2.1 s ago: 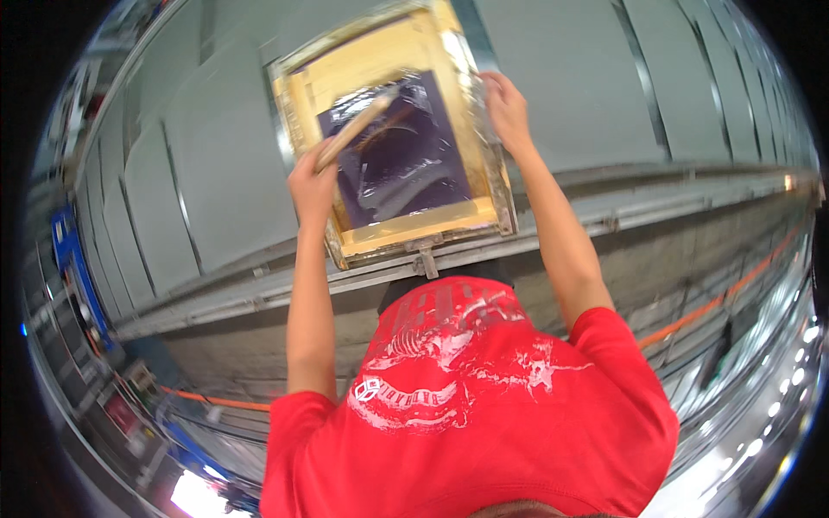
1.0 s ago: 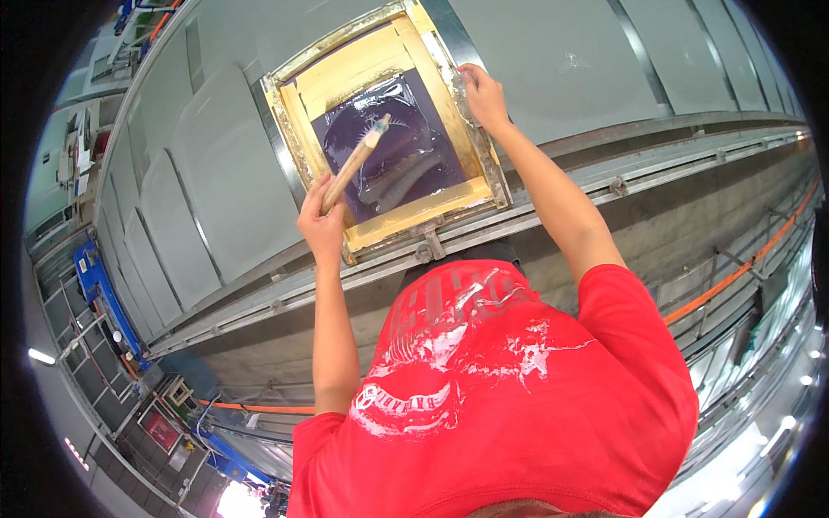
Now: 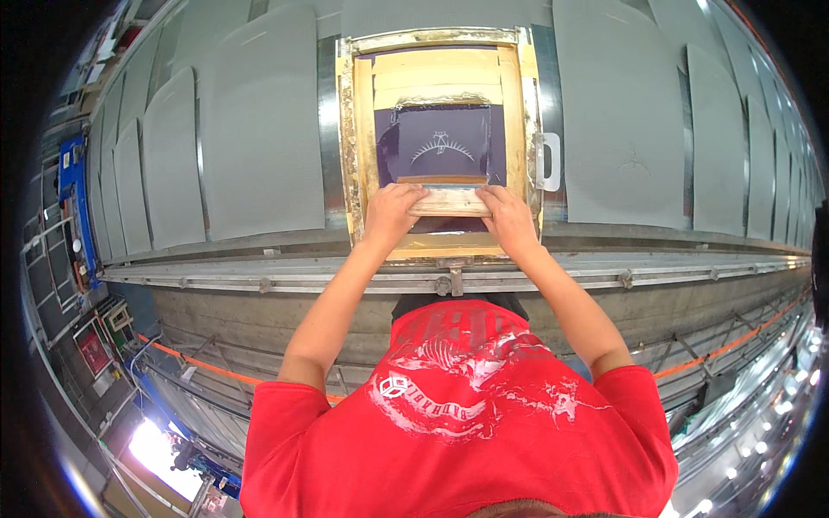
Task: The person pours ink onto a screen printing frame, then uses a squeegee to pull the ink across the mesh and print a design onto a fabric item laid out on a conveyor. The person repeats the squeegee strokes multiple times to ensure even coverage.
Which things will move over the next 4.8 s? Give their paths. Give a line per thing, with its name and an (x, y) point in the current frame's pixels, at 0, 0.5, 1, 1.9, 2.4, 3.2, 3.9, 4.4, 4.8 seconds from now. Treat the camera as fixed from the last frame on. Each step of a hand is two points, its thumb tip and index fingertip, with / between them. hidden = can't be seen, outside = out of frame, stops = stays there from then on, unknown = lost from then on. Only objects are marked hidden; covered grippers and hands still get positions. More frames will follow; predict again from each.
yellow-taped screen printing frame: (440, 142) (440, 142) (445, 132) (396, 139) (397, 143) (380, 134) (380, 134) (430, 120) (380, 120)
wooden squeegee: (447, 201) (459, 159) (464, 180) (410, 203) (406, 253) (398, 179) (409, 176) (437, 174) (386, 187)
left hand: (415, 208)/(426, 191) (420, 169)/(430, 152) (448, 191)/(450, 179) (382, 221)/(389, 198) (375, 268)/(388, 246) (368, 188)/(379, 171) (378, 184)/(384, 173) (421, 184)/(424, 179) (370, 201)/(370, 195)
right hand: (485, 213)/(479, 190) (496, 173)/(490, 152) (546, 108)/(546, 103) (523, 106)/(520, 104) (516, 113)/(514, 109) (443, 193)/(432, 170) (452, 191)/(445, 166) (540, 90)/(543, 83) (501, 76)/(504, 68)

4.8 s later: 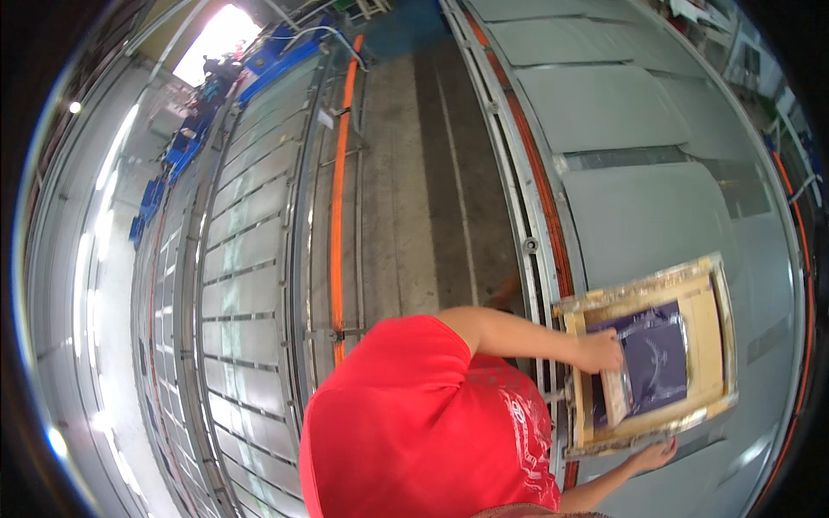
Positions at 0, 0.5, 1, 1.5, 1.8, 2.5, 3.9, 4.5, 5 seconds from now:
yellow-taped screen printing frame: (648, 357) (635, 279) (632, 277) (641, 276) (641, 276) (641, 276) (640, 271) stops
wooden squeegee: (613, 383) (601, 293) (563, 291) (668, 270) (613, 286) (607, 288) (595, 281) (646, 272) (602, 279)
left hand: (600, 369)/(606, 369) (585, 269)/(605, 274) (546, 267)/(570, 273) (654, 247)/(664, 253) (602, 264)/(616, 268) (598, 264)/(610, 269) (577, 248)/(600, 261) (629, 241)/(644, 253) (593, 248)/(607, 260)
right hand: (672, 441)/(675, 438) (672, 364)/(672, 363) (665, 358)/(665, 358) (664, 300)/(677, 295) (605, 320)/(622, 312) (598, 323)/(617, 317) (663, 355)/(664, 355) (652, 298)/(668, 299) (594, 315)/(614, 307)

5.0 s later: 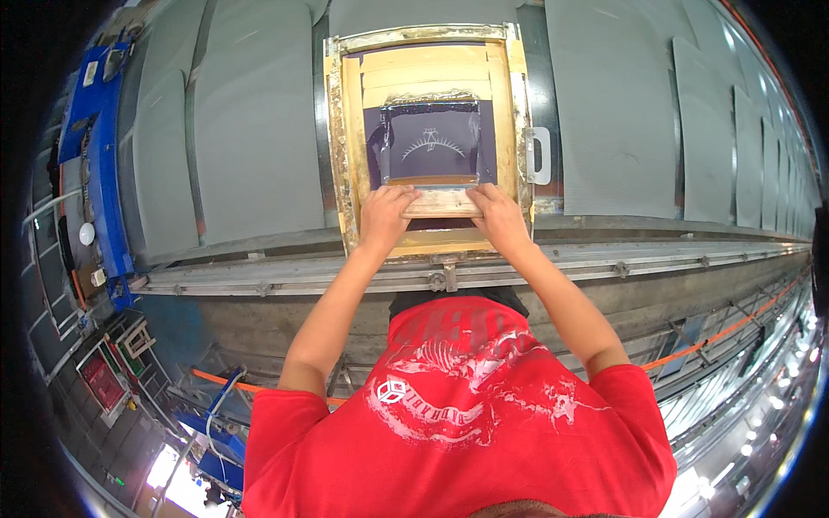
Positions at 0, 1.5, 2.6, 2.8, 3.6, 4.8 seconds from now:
yellow-taped screen printing frame: (429, 142) (446, 138) (437, 144) (434, 144) (434, 144) (442, 135)
wooden squeegee: (438, 202) (448, 208) (443, 247) (440, 195) (440, 152) (467, 206)
left hand: (403, 208)/(417, 193) (418, 243)/(426, 214) (415, 263)/(426, 240) (414, 213)/(425, 192) (407, 164)/(416, 145) (447, 223)/(451, 201)
right hand: (476, 214)/(470, 190) (538, 99)/(535, 91) (536, 116)/(533, 112) (527, 125)/(532, 112) (482, 163)/(474, 140) (551, 106)/(550, 102)

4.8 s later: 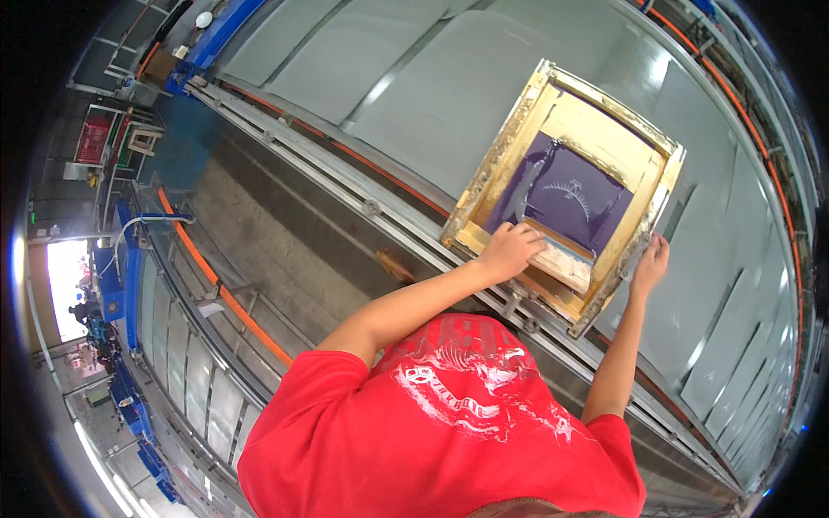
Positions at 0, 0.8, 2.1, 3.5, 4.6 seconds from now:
wooden squeegee: (553, 258) (541, 246) (582, 183) (538, 239) (518, 241)
left hand: (526, 259)/(546, 244) (508, 245)/(528, 234) (559, 171)/(573, 168) (515, 233)/(534, 223) (480, 229)/(513, 226)
right hand: (655, 238)/(653, 236) (637, 233)/(635, 228) (591, 212)/(599, 197) (633, 242)/(633, 241) (627, 244)/(627, 241)

